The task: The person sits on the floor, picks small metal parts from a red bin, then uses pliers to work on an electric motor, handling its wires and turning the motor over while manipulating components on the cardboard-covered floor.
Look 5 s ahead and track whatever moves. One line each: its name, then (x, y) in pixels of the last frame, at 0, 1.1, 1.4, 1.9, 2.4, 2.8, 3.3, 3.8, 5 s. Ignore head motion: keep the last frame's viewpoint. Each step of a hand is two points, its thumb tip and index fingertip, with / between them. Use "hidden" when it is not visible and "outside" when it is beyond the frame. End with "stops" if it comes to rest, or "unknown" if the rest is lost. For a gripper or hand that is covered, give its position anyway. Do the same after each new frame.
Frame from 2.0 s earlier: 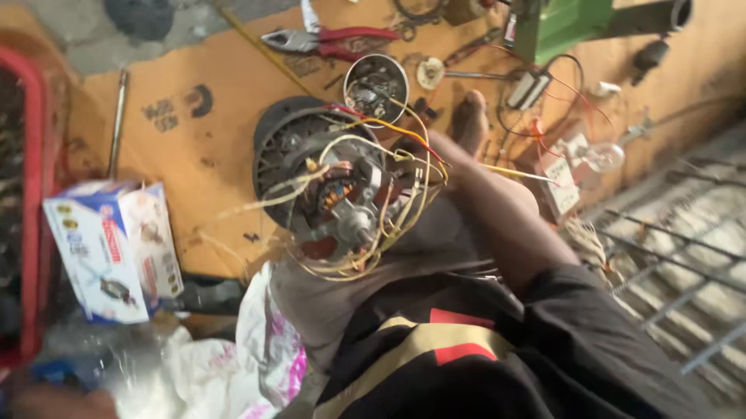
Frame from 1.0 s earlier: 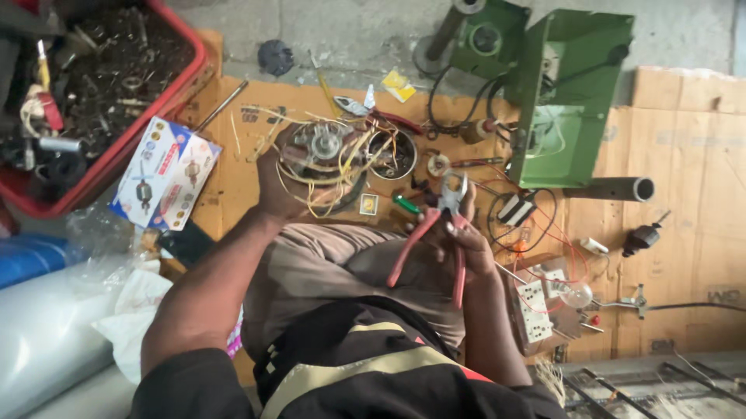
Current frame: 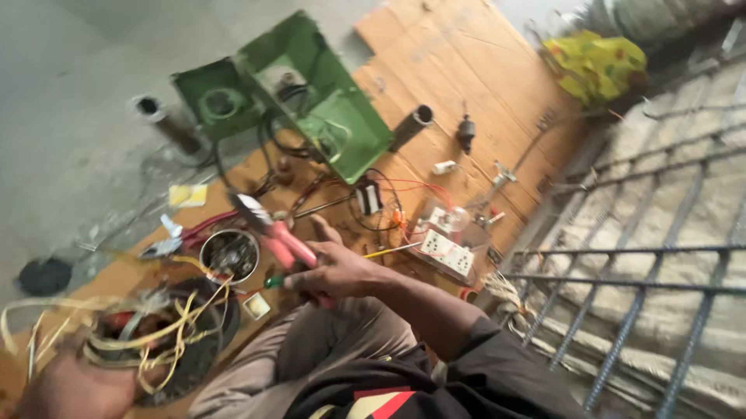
electric motor with yellow wires: (134, 343) (178, 268) (182, 263) (207, 265) (224, 258) (212, 251) (218, 250) (236, 260) (234, 254)
red-handled combination pliers: (274, 233) (260, 229) (261, 226) (286, 235) (295, 226) (288, 221) (294, 231) (311, 230) (317, 238)
left hand: (151, 354)/(106, 314) (195, 321)/(153, 286) (202, 314)/(156, 272) (210, 299)/(176, 273) (223, 285)/(193, 260) (231, 294)/(187, 245) (224, 288)/(184, 251) (227, 277)/(200, 255) (246, 280)/(214, 247)
right hand: (302, 267)/(292, 262) (297, 268)/(283, 264) (297, 264)/(283, 262) (327, 269)/(324, 269) (345, 266)/(340, 246) (303, 254)/(279, 208) (309, 261)/(279, 243) (343, 262)/(339, 259) (331, 268)/(314, 254)

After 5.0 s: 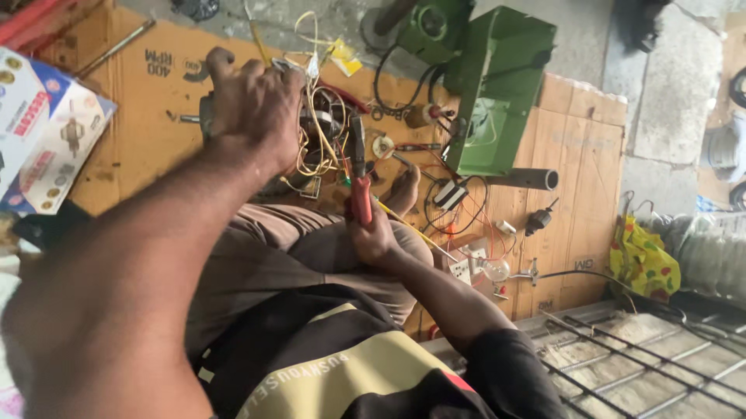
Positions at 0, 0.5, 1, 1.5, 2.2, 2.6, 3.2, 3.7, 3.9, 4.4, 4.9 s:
electric motor with yellow wires: (291, 116) (289, 119) (285, 83) (280, 100) (275, 120) (253, 131) (247, 88) (260, 104) (257, 116) (271, 132) (261, 110)
red-handled combination pliers: (360, 175) (371, 164) (349, 129) (343, 151) (350, 171) (360, 160) (330, 120) (329, 142) (331, 154) (358, 172) (343, 158)
left hand: (279, 146)/(282, 93) (283, 138)/(278, 87) (285, 135)/(263, 65) (284, 150)/(271, 57) (284, 143)/(260, 92) (258, 118)/(245, 86) (254, 118)/(232, 56) (250, 125)/(241, 75) (250, 132)/(243, 90) (253, 117)/(251, 85) (263, 147)/(241, 73)
right hand: (346, 208)/(344, 184) (373, 225)/(374, 223) (310, 151)/(323, 129) (321, 162)/(318, 137) (330, 202)/(324, 191) (360, 220)/(365, 221) (288, 136)/(304, 113) (310, 154)/(298, 133) (312, 173)/(305, 147) (353, 231)/(356, 235) (332, 205)/(340, 183)

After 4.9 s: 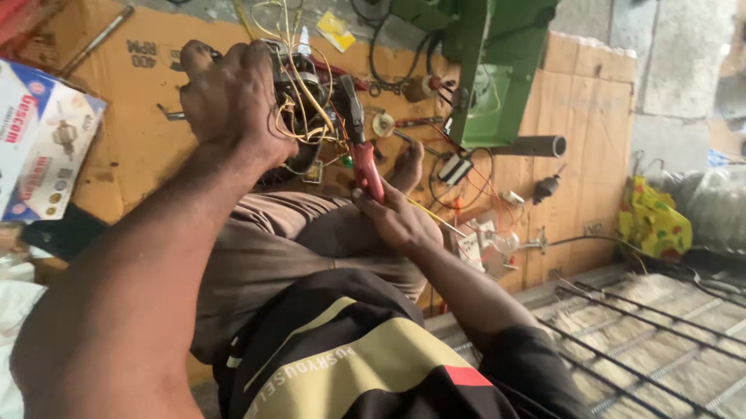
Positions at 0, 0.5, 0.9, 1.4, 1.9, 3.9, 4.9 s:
electric motor with yellow wires: (277, 99) (269, 76) (271, 82) (271, 77) (273, 81) (292, 114) (269, 64)
red-handled combination pliers: (360, 142) (348, 109) (354, 111) (348, 110) (347, 110) (377, 155) (346, 92)
left hand: (281, 137)/(254, 62) (280, 122)/(250, 48) (277, 127)/(246, 53) (283, 131)/(245, 47) (282, 127)/(247, 47) (281, 101)/(273, 65) (280, 107)/(248, 38)
right hand: (354, 191)/(358, 167) (323, 126)/(326, 101) (335, 135)/(337, 103) (331, 135)/(336, 98) (324, 135)/(335, 92) (374, 198)/(377, 201) (310, 110)/(314, 74)

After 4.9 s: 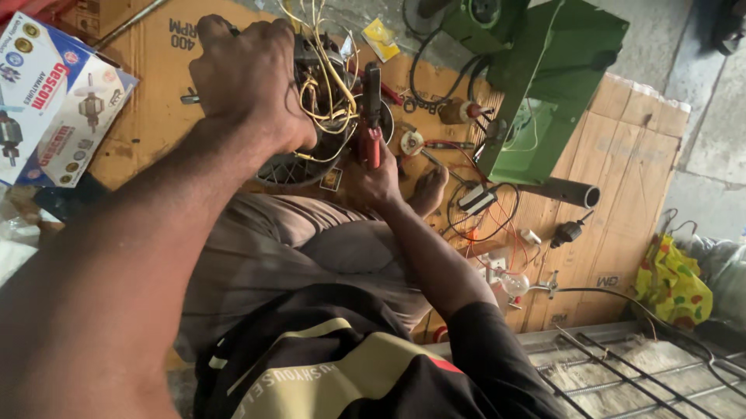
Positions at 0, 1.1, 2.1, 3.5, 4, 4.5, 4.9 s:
electric motor with yellow wires: (294, 87) hidden (303, 111) hidden hidden (313, 116) (298, 114)
red-handled combination pliers: (369, 125) (371, 155) (397, 164) (368, 133) (370, 151) (389, 170) (397, 162)
right hand: (329, 138)/(339, 100) (352, 164)/(347, 125) (395, 212)/(390, 223) (337, 143)/(339, 110) (345, 165)/(335, 135) (376, 213)/(373, 223) (395, 211)/(399, 217)

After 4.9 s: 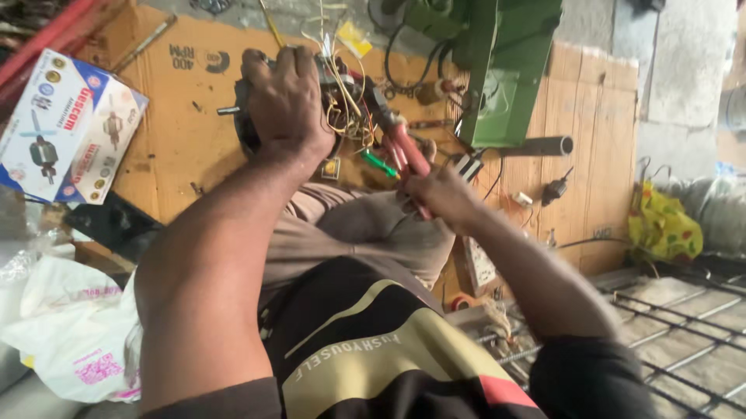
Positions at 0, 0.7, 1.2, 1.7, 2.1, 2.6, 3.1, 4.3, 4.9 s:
electric motor with yellow wires: (305, 102) (264, 72) (249, 75) (259, 82) (280, 91) (255, 68) (226, 63) (289, 77) (291, 73)
red-handled combination pliers: (396, 134) (332, 111) (307, 123) (304, 136) (321, 144) (335, 124) (320, 108) (359, 123) (359, 121)
left hand: (313, 114)/(296, 53) (270, 127)/(264, 68) (266, 118)/(252, 61) (266, 132)/(249, 72) (285, 121)/(270, 79) (263, 126)/(237, 52) (240, 108)/(234, 61) (298, 128)/(266, 56) (301, 127)/(270, 54)
right hand: (402, 176)/(406, 184) (328, 139)/(338, 121) (315, 155)/(317, 137) (308, 184)/(312, 163) (320, 203)/(316, 209) (330, 161)/(339, 134) (317, 162)/(333, 122) (354, 169)/(353, 159) (356, 167)/(357, 158)

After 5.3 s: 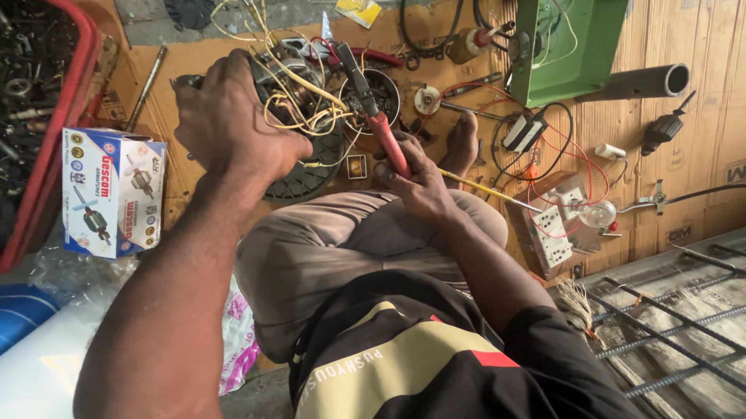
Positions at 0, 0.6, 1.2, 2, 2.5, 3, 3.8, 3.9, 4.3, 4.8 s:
electric motor with yellow wires: (274, 91) (271, 88) (277, 88) (300, 105) (313, 115) (314, 122) (302, 105) (296, 112) (266, 108) (278, 106)
red-handled combination pliers: (375, 116) (375, 117) (371, 116) (387, 128) (402, 137) (420, 127) (415, 113) (410, 106) (442, 168) (409, 192)
right hand: (378, 173)/(379, 155) (387, 175)/(389, 125) (366, 163)/(375, 114) (372, 156)/(363, 109) (398, 183)/(388, 160) (431, 199)/(447, 204) (449, 171)/(447, 133) (436, 162)/(434, 137) (466, 221)/(450, 191) (432, 239)/(425, 193)

